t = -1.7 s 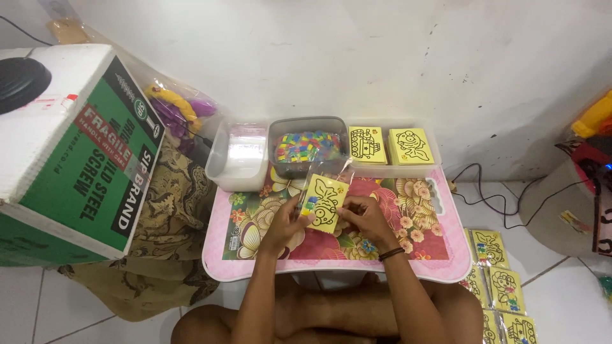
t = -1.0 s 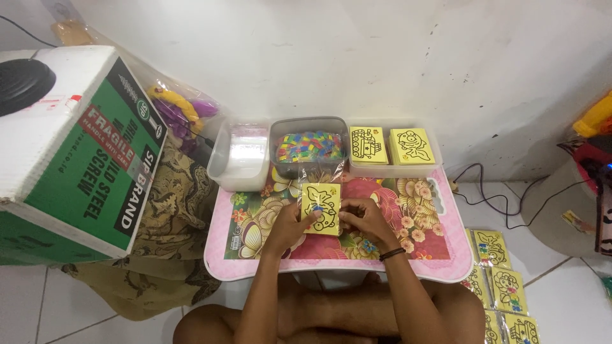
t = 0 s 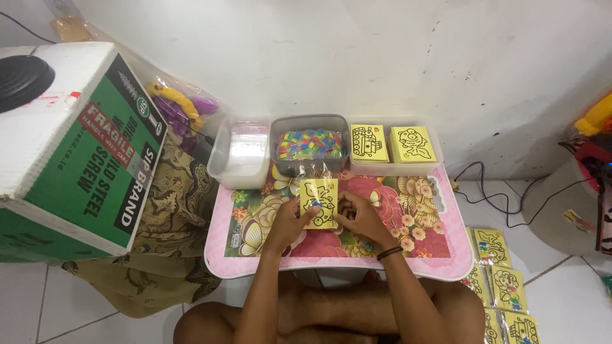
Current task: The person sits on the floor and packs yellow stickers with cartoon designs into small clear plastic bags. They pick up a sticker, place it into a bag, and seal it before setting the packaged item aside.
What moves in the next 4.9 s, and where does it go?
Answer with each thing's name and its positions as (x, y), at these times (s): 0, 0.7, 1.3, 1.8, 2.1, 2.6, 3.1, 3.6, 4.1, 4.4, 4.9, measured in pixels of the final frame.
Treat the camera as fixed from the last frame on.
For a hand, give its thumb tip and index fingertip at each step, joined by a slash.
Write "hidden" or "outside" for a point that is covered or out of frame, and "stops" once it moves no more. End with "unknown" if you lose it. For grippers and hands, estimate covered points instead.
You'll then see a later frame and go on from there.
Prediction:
yellow fish sticker in clear bag with colorful pieces: (318, 203) (318, 201) (328, 208) (325, 215) (327, 221) (329, 226) (325, 226) (329, 226) stops
left hand: (312, 210)/(313, 208) (319, 205)/(315, 207) (317, 205)/(316, 205) (309, 202)/(311, 200) (315, 206)/(315, 204) (308, 202)/(305, 192) (308, 202)/(310, 195) (310, 200)/(312, 203) stops
right hand: (336, 218)/(335, 204) (331, 219)/(331, 199) (344, 203)/(343, 203) (341, 206)/(341, 201) (343, 201)/(340, 197) (344, 199)/(348, 182) (338, 207)/(338, 198) (342, 207)/(342, 205) (344, 203)/(345, 207) (347, 198)/(347, 204) (345, 201)/(347, 180)

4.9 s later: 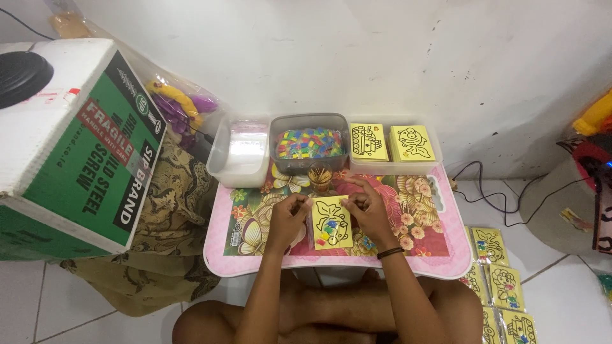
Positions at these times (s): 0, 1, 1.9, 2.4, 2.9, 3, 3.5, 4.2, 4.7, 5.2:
yellow fish sticker in clear bag with colorful pieces: (332, 223) (330, 212) (347, 214) (381, 224) (429, 233) (447, 232) (542, 252) (526, 249) (486, 234) (480, 233)
left hand: (311, 202)/(313, 206) (311, 202)/(311, 208) (310, 202)/(312, 215) (309, 206)/(312, 218) (309, 206)/(312, 213) (310, 203)/(312, 212) (316, 197)/(315, 206) (310, 204)/(310, 213) (297, 202)/(297, 212) (288, 205)/(288, 217)
right hand: (345, 200)/(347, 179) (344, 201)/(347, 181) (363, 205)/(365, 190) (398, 220)/(406, 204) (449, 229)/(458, 216) (469, 232)/(480, 217) (569, 259)/(582, 249) (549, 254)/(547, 250) (494, 232)/(493, 233) (488, 233)/(494, 227)

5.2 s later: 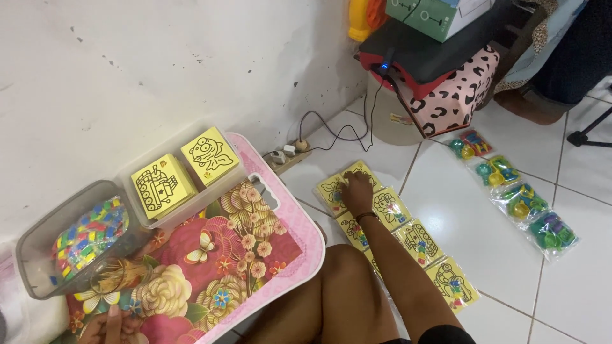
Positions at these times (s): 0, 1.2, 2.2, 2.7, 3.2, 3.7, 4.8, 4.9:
yellow fish sticker in clear bag with colorful pieces: (338, 190) (332, 194) (329, 195) (327, 200) hidden hidden hidden hidden
left hand: (111, 311)/(126, 318) (107, 311)/(118, 318) (109, 308)/(122, 315) (117, 304)/(127, 309) (128, 293)/(135, 297) (95, 315)/(107, 323) (23, 309)/(27, 302) (36, 303)/(35, 294)
right hand: (343, 186)/(345, 177) (331, 206)/(330, 202) (329, 208)/(320, 191) (329, 201)/(325, 185) (239, 215)/(233, 203) (145, 266)/(153, 258) (163, 254)/(169, 248) (165, 254)/(173, 248)

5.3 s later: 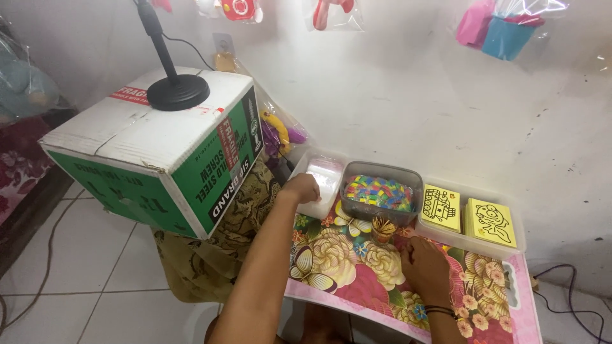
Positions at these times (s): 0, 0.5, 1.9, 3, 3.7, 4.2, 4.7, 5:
clear plastic bag: (322, 182) (322, 185) (400, 249) (403, 255) (400, 257) (402, 253) stops
left hand: (315, 200)/(318, 197) (315, 171)/(321, 174) (387, 231)/(399, 228) (384, 249)/(385, 252) (381, 243)/(381, 259) (380, 241)/(382, 255) (378, 239)/(382, 253) (383, 246)/(384, 257)
right hand: (405, 251)/(413, 254) (406, 252)/(411, 253) (450, 250)/(426, 246) (431, 252)/(436, 255) (437, 247)/(430, 253) (450, 247)/(439, 252) (447, 250)/(438, 256) (423, 259)/(417, 242)

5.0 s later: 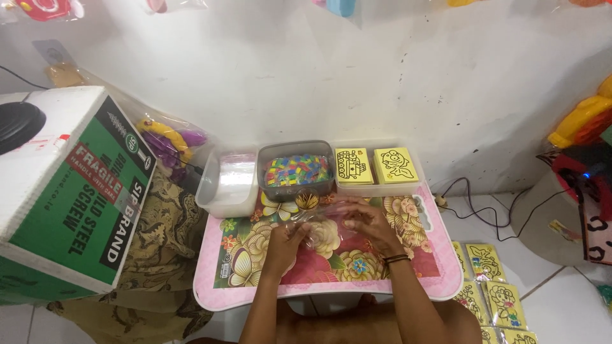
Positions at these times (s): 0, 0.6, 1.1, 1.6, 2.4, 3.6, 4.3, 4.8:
yellow ship sticker: (353, 164) (353, 164) (353, 164) (353, 164) (353, 164) (353, 158) (375, 192) (374, 192)
right hand: (342, 224)/(335, 210) (348, 217)/(346, 218) (371, 200)/(355, 205) (361, 207)/(362, 196) (350, 172)/(365, 177) (359, 163)/(365, 150) (381, 213)/(382, 190) (384, 202)/(386, 194)

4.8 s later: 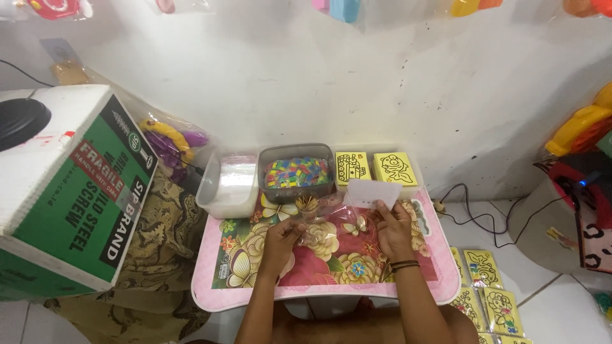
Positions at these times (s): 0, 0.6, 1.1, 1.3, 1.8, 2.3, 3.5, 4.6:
clear plastic bag: (324, 220) (322, 220) (322, 221) (322, 221) (320, 228) stops
yellow ship sticker: (372, 195) (373, 196) (365, 203) (362, 205) (360, 214) (359, 218) (355, 218) (350, 223)
left hand: (303, 225)/(307, 227) (303, 224)/(307, 228) (302, 225)/(307, 228) (304, 225)/(307, 228) (308, 229)/(313, 227) (277, 217)/(299, 213) (306, 229)/(308, 227) (310, 230)/(315, 227)
right hand: (381, 205)/(384, 197) (379, 208)/(385, 195) (374, 210)/(376, 200) (372, 212)/(374, 199) (366, 220)/(370, 202) (365, 221)/(366, 214) (366, 212)/(376, 191) (352, 225)/(367, 197)

